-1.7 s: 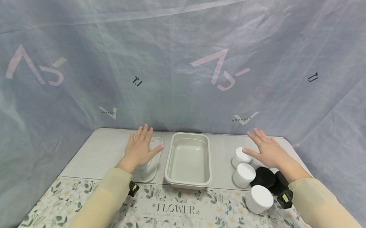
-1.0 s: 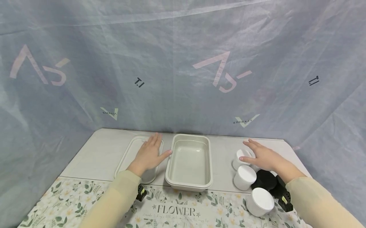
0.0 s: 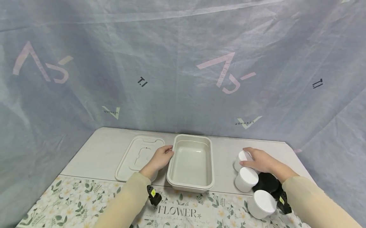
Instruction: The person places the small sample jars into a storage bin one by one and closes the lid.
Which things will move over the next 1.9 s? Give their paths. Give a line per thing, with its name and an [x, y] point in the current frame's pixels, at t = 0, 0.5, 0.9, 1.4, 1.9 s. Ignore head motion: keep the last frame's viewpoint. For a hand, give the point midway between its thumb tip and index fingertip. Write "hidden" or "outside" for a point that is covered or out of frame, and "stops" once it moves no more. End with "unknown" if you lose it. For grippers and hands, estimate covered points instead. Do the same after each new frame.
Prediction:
white sample jar: [243, 161] [239, 154] [235, 148] [225, 142] [215, 139]
right hand: [243, 156] [240, 148] [235, 141] [227, 136] [217, 133]

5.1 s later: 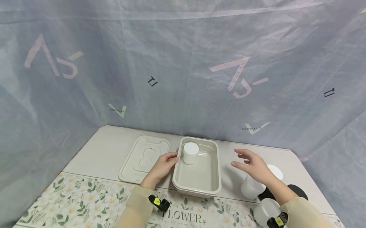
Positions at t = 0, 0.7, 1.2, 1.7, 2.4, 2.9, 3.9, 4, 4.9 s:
white sample jar: [252, 188] [252, 188] [251, 188] [249, 184] [238, 161] [226, 152] [205, 148] [204, 147] [208, 151]
right hand: [234, 156] [249, 170] [248, 179] [248, 176] [239, 155] [226, 147] [205, 143] [204, 142] [207, 146]

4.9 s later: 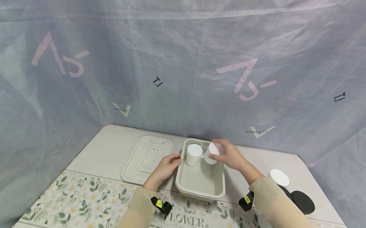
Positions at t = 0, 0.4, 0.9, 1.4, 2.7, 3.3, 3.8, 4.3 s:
right hand: [211, 149] [208, 153] [207, 154] [209, 155] [254, 166] [270, 171] [274, 174] [274, 170]

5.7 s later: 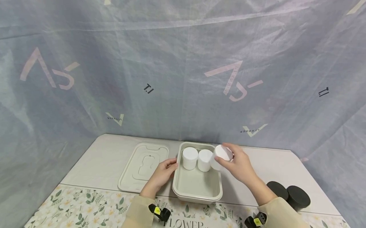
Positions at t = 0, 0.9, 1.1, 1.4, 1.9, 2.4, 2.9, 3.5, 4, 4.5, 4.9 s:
white sample jar: [221, 157] [191, 169] [190, 169] [188, 172] stops
white sample jar: [275, 215] [275, 215] [275, 215] [275, 215] [275, 215] [275, 215] [275, 215] [275, 215] [275, 217] [272, 216] [263, 204]
right hand: [220, 152] [188, 163] [186, 166] [185, 168] [196, 170] [224, 173] [251, 183] [265, 197] [269, 208] [267, 207] [259, 195]

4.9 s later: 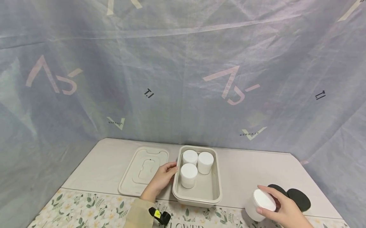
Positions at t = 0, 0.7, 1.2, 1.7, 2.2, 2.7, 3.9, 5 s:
white sample jar: [260, 205] [241, 180] [230, 168] [220, 165] [215, 167] [210, 170] [208, 176] [208, 176]
right hand: [259, 198] [240, 173] [229, 162] [220, 159] [214, 162] [208, 165] [205, 170] [223, 167]

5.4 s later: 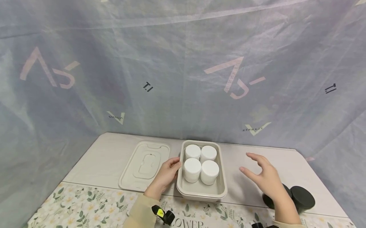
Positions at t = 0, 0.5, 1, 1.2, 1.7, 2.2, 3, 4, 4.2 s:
black sample jar: [276, 197] [276, 197] [276, 197] [276, 197] [276, 197] [277, 196] [275, 181] [249, 169] [247, 171]
right hand: [245, 161] [266, 165] [275, 167] [278, 169] [281, 180] [279, 186] [275, 176] [252, 164] [250, 165]

